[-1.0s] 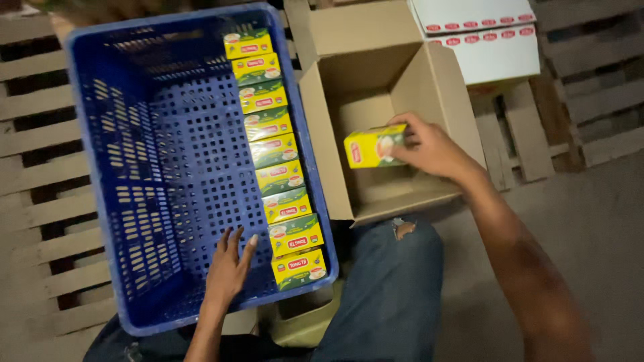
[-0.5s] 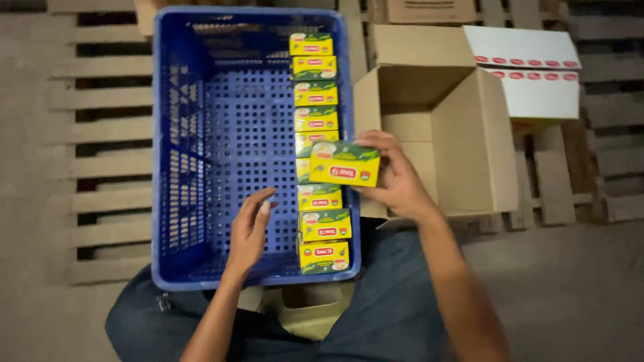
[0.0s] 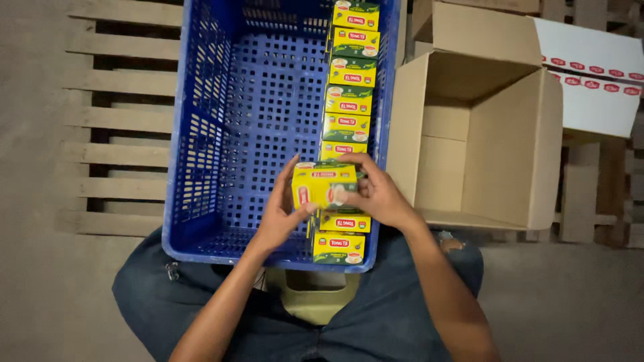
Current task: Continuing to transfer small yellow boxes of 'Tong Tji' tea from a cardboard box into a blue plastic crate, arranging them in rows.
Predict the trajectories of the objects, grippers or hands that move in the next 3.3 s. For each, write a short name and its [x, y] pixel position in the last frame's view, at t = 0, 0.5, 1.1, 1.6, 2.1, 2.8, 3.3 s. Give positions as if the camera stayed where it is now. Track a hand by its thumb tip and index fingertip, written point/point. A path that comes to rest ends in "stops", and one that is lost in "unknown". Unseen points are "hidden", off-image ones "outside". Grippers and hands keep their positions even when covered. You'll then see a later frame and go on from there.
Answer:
yellow and green Tong Tji tea box: [324, 186] [304, 171] [334, 183] [350, 183] [349, 185] [350, 190] [350, 190]
left hand: [321, 212]/[298, 164] [294, 184]/[283, 164] [329, 165]/[328, 154] [349, 166]/[328, 143] [321, 192]/[323, 169] [321, 174]/[338, 164] [338, 178]/[347, 174]
right hand: [337, 206]/[339, 164] [372, 157]/[365, 146] [378, 155]/[384, 138] [360, 168]/[372, 142] [316, 235]/[341, 186] [311, 243]/[340, 187] [311, 237]/[338, 186]

